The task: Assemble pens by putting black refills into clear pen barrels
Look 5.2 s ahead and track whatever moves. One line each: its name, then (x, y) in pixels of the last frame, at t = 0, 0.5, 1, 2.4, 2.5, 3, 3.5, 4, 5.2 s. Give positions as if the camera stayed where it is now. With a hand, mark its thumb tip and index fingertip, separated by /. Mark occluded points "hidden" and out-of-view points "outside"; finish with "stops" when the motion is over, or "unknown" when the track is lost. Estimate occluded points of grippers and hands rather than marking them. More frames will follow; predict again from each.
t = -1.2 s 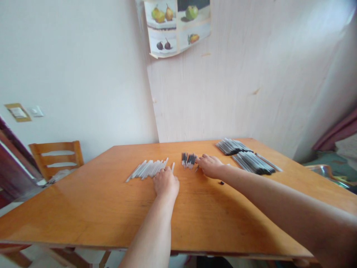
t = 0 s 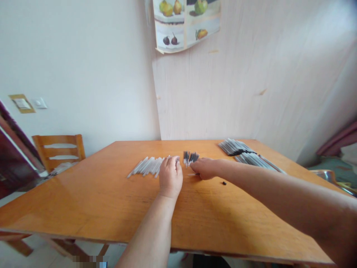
clear pen barrel: (176, 160) (184, 159) (191, 163) (191, 165) (191, 165) (192, 166) (193, 166) (194, 166) (197, 171)
black pen refill: (194, 173) (197, 164) (200, 151) hidden hidden hidden hidden hidden hidden
small black pen tip: (224, 182) (224, 182) (224, 182) (224, 182) (224, 182) (224, 182) (212, 170) (199, 163) (201, 168)
left hand: (178, 163)/(180, 159) (187, 164)/(187, 156) (190, 165)/(192, 162) (193, 167)/(195, 164) (193, 168)/(195, 165) (194, 168)/(196, 165) (195, 169)/(198, 165) (196, 169)/(198, 166) (200, 173)/(203, 175)
right hand: (199, 177)/(195, 172) (199, 169)/(197, 168) (207, 148)/(207, 145) (231, 172)/(231, 174) (229, 172)/(228, 173) (225, 178)/(227, 179) (213, 170)/(212, 169) (202, 164)/(202, 164) (203, 168)/(206, 174)

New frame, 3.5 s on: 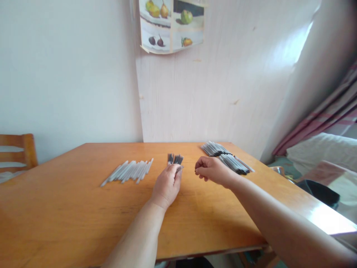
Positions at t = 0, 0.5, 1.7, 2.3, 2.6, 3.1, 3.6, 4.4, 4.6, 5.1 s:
clear pen barrel: (179, 169) (180, 169) (183, 174) (184, 174) (185, 174) (184, 172) (186, 173) stops
small black pen tip: (196, 173) (185, 166) (187, 171) hidden hidden hidden (190, 172) (192, 171) stops
left hand: (181, 172)/(183, 168) (182, 172)/(184, 169) (185, 176)/(188, 177) (186, 176)/(189, 177) (185, 177)/(188, 177) (187, 175)/(188, 175) (187, 175)/(187, 179) stops
right hand: (197, 172)/(197, 171) (188, 166)/(188, 167) (188, 171)/(191, 177) (188, 169)/(194, 178) (189, 168)/(195, 178) (190, 170)/(191, 175) (191, 166)/(196, 175) stops

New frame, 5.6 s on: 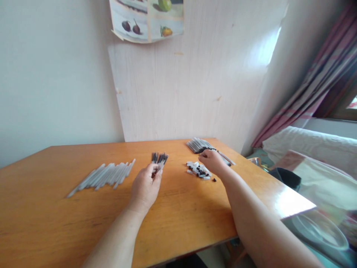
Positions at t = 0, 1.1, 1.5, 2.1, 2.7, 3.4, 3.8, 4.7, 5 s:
clear pen barrel: (158, 169) (150, 167) (151, 168) (154, 168) (154, 170) (167, 170) (169, 170) (214, 154) (214, 158)
clear pen cap: hidden (176, 173) (171, 172) (169, 171) (167, 172) hidden hidden hidden hidden
left hand: (161, 172)/(160, 170) (150, 164)/(146, 166) (151, 165)/(147, 166) (155, 165)/(149, 168) (156, 166)/(149, 170) (166, 175)/(171, 169) (164, 176)/(166, 164) (157, 173)/(157, 167) (157, 175)/(158, 170)
right hand: (200, 158)/(202, 161) (177, 172)/(180, 169) (173, 172)/(175, 172) (169, 174)/(170, 173) (167, 174)/(169, 178) (171, 168)/(171, 173) (178, 171)/(182, 174) (219, 159)/(220, 160) (218, 164)/(220, 162)

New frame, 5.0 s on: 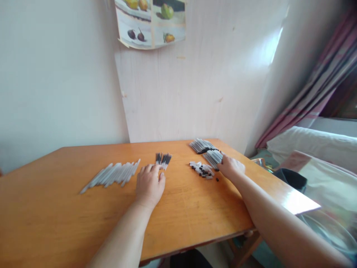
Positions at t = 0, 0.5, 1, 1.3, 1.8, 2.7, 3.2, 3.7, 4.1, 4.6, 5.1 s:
clear pen barrel: hidden hidden hidden hidden hidden (128, 170) (131, 168) (137, 159) (143, 150) (145, 165) (146, 173)
left hand: (161, 174)/(162, 169) (162, 175)/(161, 173) (161, 175)/(159, 174) (159, 175)/(158, 174) (159, 175)/(158, 175) (135, 176)/(130, 176) (139, 172)/(134, 171) unknown
right hand: (220, 164)/(222, 162) (218, 161)/(221, 163) (217, 157)/(221, 160) (217, 156)/(222, 158) (217, 156)/(219, 159) (207, 160)/(206, 162) (207, 159)/(206, 162) (207, 161)/(207, 164) (206, 164)/(206, 167) (194, 167)/(194, 169) (174, 165)/(168, 165)

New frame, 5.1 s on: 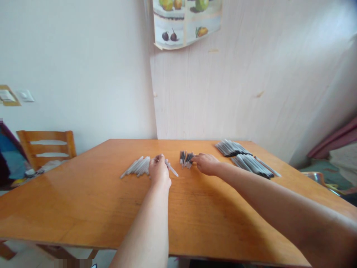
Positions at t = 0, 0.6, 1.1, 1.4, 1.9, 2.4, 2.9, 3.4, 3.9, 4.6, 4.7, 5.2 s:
clear pen barrel: (171, 169) (171, 170) (173, 171) (172, 174) (174, 171) (175, 170) (179, 159) (183, 158) (189, 160) stops
black pen refill: hidden hidden (194, 166) (194, 167) (195, 170) (195, 169) (195, 146) (193, 146) (197, 152) hidden hidden hidden
left hand: (163, 153)/(162, 157) (164, 155)/(164, 157) (166, 154)/(165, 157) (169, 157)/(169, 158) (175, 157)/(174, 156) (177, 157)/(177, 157) (184, 156)/(185, 156) (190, 157)/(192, 156) (194, 161)/(196, 159) (195, 162)/(195, 161) stops
right hand: (198, 164)/(192, 164) (199, 164)/(194, 163) (199, 165)/(194, 164) (200, 169)/(197, 168) (201, 173)/(197, 169) (202, 176)/(199, 172) (198, 139)/(198, 139) (197, 141)/(198, 138) (199, 150)/(203, 148) (249, 182)/(246, 183) (253, 182)/(250, 184) (254, 187)/(256, 189)

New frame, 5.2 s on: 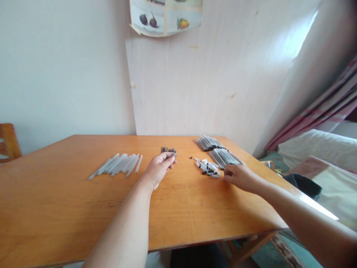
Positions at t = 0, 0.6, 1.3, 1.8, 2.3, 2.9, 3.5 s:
clear pen barrel: (171, 156) (178, 161) (179, 162) (179, 164) stops
small black pen tip: (225, 177) (188, 158) (184, 160) (184, 162) (186, 164) stops
left hand: (176, 158)/(177, 157) (183, 162)/(185, 161) (184, 163)/(187, 162) (186, 165)/(187, 167) (186, 167)/(188, 170) stops
right hand: (226, 177)/(228, 178) (189, 158)/(190, 157) (187, 161)/(187, 160) (186, 163)/(187, 163) (186, 163)/(189, 168) (188, 160)/(192, 169) (187, 162)/(192, 170)

